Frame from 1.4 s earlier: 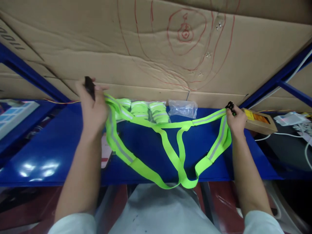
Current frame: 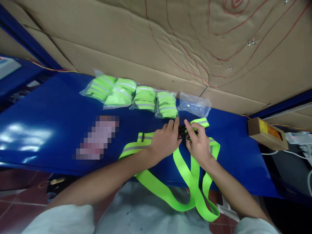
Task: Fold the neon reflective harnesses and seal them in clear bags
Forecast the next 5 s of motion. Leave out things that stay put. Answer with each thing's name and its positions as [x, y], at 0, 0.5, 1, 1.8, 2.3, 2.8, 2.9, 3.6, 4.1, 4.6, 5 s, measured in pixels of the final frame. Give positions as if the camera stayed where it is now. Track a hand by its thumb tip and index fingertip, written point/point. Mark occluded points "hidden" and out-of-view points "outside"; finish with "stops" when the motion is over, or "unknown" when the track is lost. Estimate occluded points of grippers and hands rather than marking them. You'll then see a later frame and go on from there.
neon green reflective harness: [179, 164] [180, 165] [181, 164] [185, 159] [191, 133] [257, 97] [245, 123] [186, 145] [197, 154] [199, 152] [200, 154]
left hand: [176, 134]/[177, 117] [176, 133]/[176, 115] [175, 136]/[183, 115] [188, 141]/[181, 84] [213, 135]/[196, 98] [182, 119]/[193, 100] [175, 118]/[190, 107] [166, 136]/[176, 131] [158, 142]/[173, 136] [157, 136]/[174, 129] [158, 135]/[167, 130]
right hand: [193, 135]/[188, 118] [192, 135]/[187, 118] [181, 141]/[180, 122] [198, 111]/[198, 117] [223, 35]/[205, 55] outside/[285, 72] outside/[290, 103] [225, 167]/[223, 157] [250, 158]/[242, 164] [254, 157]/[247, 160] [264, 160]/[250, 160]

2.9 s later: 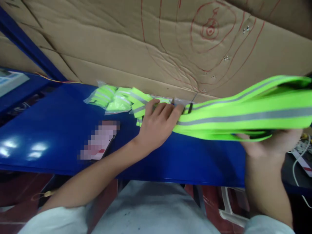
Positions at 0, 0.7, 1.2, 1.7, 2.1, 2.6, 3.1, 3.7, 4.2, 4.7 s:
neon green reflective harness: [222, 117] [181, 144] [192, 151] [194, 149] [195, 151] [188, 146] [179, 141] [176, 141] [173, 140] [175, 143]
left hand: [169, 117]/[181, 107] [163, 136]/[172, 131] [156, 142]/[169, 135] [155, 136]/[169, 128] [156, 135]/[164, 131] [157, 147]/[164, 127] [208, 174]/[219, 143] [226, 170]/[223, 140] [218, 166]/[216, 148] [218, 159]/[216, 143]
right hand: [271, 105]/[249, 101] [217, 161]/[215, 153] [238, 152]/[233, 159] [242, 151]/[237, 155] [251, 154]/[241, 155] [229, 157]/[232, 156] [231, 157]/[231, 157] [236, 152]/[233, 155] [230, 155]/[232, 157] [228, 149]/[234, 152]

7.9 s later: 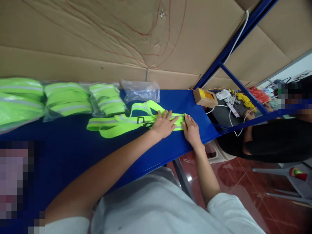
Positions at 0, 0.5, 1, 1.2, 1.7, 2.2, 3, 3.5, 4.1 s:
neon green reflective harness: [143, 121] [144, 122] [149, 127] [146, 128] [144, 128] [146, 128] [143, 129] [146, 130] [159, 125]
left hand: [175, 125]/[178, 116] [175, 126]/[168, 112] [173, 130]/[167, 116] [172, 129]/[166, 117] [170, 128]/[163, 116] [171, 131]/[163, 118] [168, 132]/[160, 118] [168, 132]/[160, 117] [166, 126]/[160, 123]
right hand: [184, 123]/[184, 115] [185, 120]/[190, 118] [189, 119]/[191, 114] [181, 120]/[181, 113] [178, 118]/[183, 116] [179, 119]/[183, 114] [166, 128]/[167, 119] [165, 125]/[172, 118] [170, 124]/[176, 117]

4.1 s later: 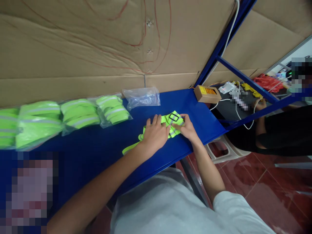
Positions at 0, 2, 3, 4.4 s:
neon green reflective harness: [162, 127] [167, 127] [168, 125] [159, 134]
left hand: [168, 127]/[163, 125] [175, 139]/[172, 130] [172, 134]/[175, 127] [162, 147]/[154, 130]
right hand: [173, 124]/[179, 117] [175, 122]/[177, 117] [176, 124]/[178, 115] [160, 131]/[163, 123]

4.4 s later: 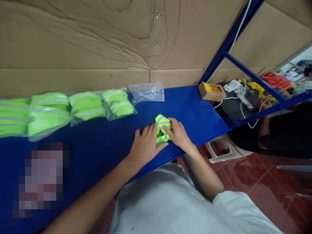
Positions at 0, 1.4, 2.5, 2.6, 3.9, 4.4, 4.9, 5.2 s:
neon green reflective harness: [162, 129] [163, 126] [165, 131] [166, 132] [160, 125] [156, 129] [160, 132] [161, 133]
left hand: [166, 142]/[158, 125] [164, 141]/[166, 134] [165, 145]/[166, 143] [164, 144]/[166, 142] [164, 133]/[156, 115] [162, 140]/[158, 118] [166, 143]/[162, 121] [164, 141]/[166, 125]
right hand: [164, 126]/[167, 118] [166, 127]/[158, 118] [167, 159]/[160, 130] [166, 155]/[160, 130] [164, 125]/[164, 117] [160, 135]/[157, 122] [159, 144]/[159, 117] [161, 146]/[157, 117]

